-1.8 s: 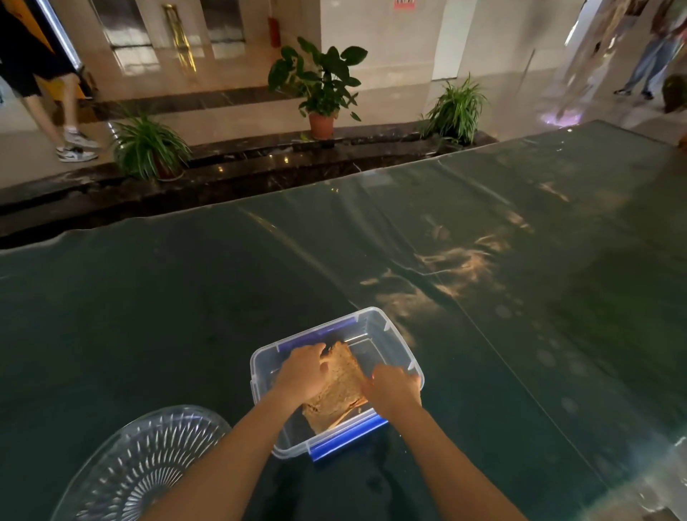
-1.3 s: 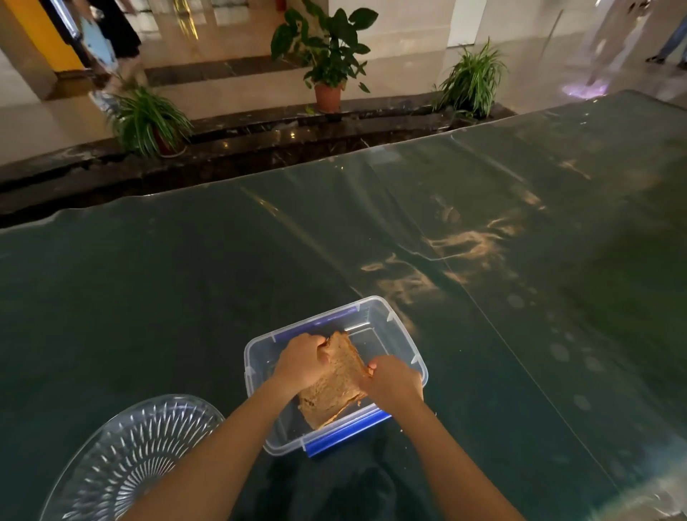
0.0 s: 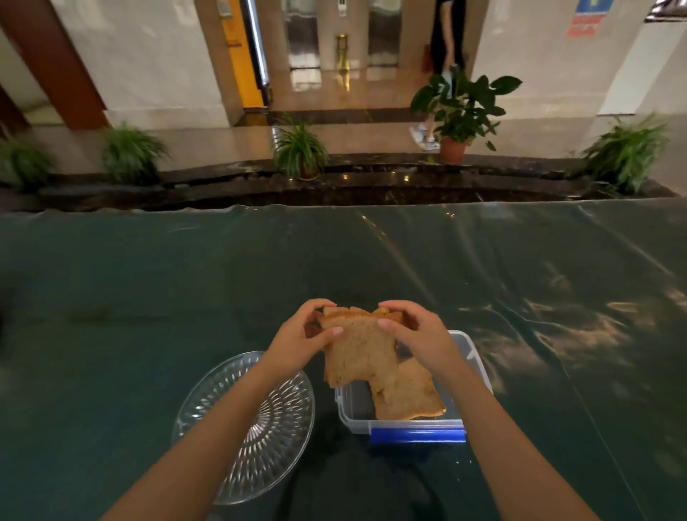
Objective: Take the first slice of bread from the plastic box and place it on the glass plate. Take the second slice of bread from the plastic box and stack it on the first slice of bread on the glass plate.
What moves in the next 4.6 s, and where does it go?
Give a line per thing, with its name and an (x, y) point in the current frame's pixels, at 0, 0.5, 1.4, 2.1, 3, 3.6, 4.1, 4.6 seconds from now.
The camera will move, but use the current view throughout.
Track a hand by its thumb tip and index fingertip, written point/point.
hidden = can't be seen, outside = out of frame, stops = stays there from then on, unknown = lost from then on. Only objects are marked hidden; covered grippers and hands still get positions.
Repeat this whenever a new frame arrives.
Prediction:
slice of brown bread: (361, 349) (254, 376) (236, 407) (244, 405) (251, 405) stops
left hand: (340, 328)/(338, 307) (237, 369)/(236, 344) (224, 378)/(226, 367) (234, 368)/(233, 367) (380, 350)/(380, 337) (417, 356)/(414, 352) (419, 358)/(416, 356) (417, 354)/(415, 343)
right hand: (378, 319)/(377, 304) (280, 349)/(279, 336) (266, 374)/(270, 372) (273, 373)/(284, 361) (435, 366)/(438, 356) (446, 398)/(443, 399) (436, 399)/(438, 399) (442, 402)/(446, 398)

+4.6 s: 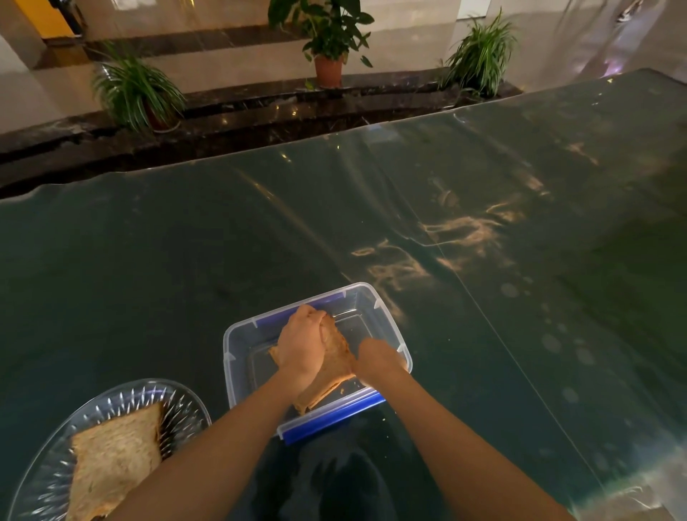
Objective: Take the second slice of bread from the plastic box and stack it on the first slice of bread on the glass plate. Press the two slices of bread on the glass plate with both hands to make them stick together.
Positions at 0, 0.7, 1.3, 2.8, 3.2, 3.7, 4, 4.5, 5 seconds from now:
slice of brown bread: (321, 363) (320, 368) (305, 319) (57, 507) (111, 479) (120, 470) (101, 481) stops
left hand: (322, 320)/(319, 307) (322, 330)/(318, 311) (277, 314)/(269, 280) (8, 473)/(13, 445) (63, 447)/(72, 433) (67, 439)/(73, 427) (24, 443)/(31, 466) outside/(16, 461) (37, 487)/(54, 480)
right hand: (358, 363)/(362, 355) (349, 370)/(358, 371) (336, 293)/(337, 272) (86, 441)/(112, 419) (134, 417)/(157, 403) (146, 408)/(162, 399) (157, 391)/(173, 387) (124, 423)/(142, 413) (134, 452)/(166, 436)

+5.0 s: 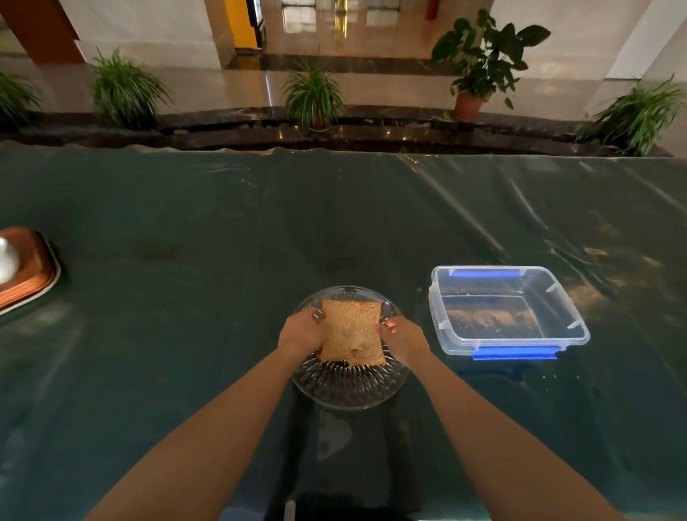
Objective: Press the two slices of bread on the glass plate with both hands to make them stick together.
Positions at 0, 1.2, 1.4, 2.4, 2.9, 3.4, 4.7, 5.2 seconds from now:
slice of brown bread: (352, 332) (352, 336) (353, 337) (349, 348) (350, 351) (351, 352) (347, 355) (349, 344)
left hand: (323, 318)/(321, 322) (331, 327)/(326, 314) (331, 326)/(326, 313) (324, 340)/(324, 324) (329, 344)/(326, 325) (328, 353)/(322, 336) (328, 343)/(319, 328) (330, 334)/(320, 321)
right hand: (376, 321)/(382, 325) (367, 327)/(366, 335) (367, 329)/(368, 336) (363, 342)/(372, 341) (366, 346)/(373, 334) (368, 348)/(380, 332) (365, 339)/(365, 333) (366, 331)/(371, 332)

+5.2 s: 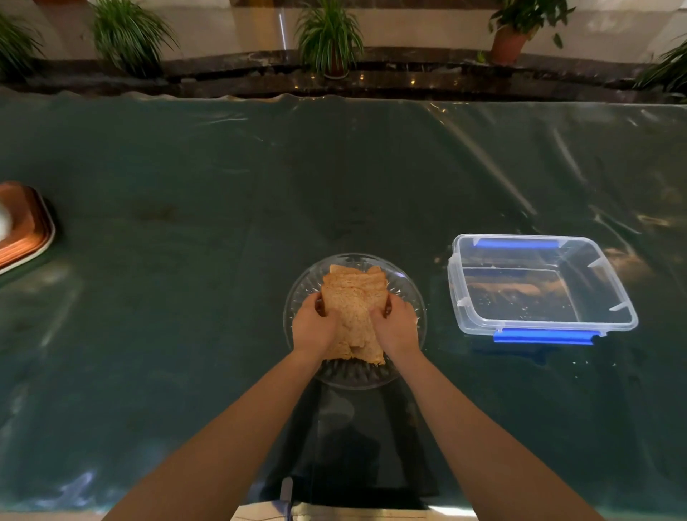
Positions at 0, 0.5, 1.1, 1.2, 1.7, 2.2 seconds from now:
right hand: (374, 306)/(380, 306) (375, 308)/(383, 306) (383, 305)/(387, 300) (382, 306)/(387, 300) (383, 300)/(387, 292) (384, 301)/(388, 293)

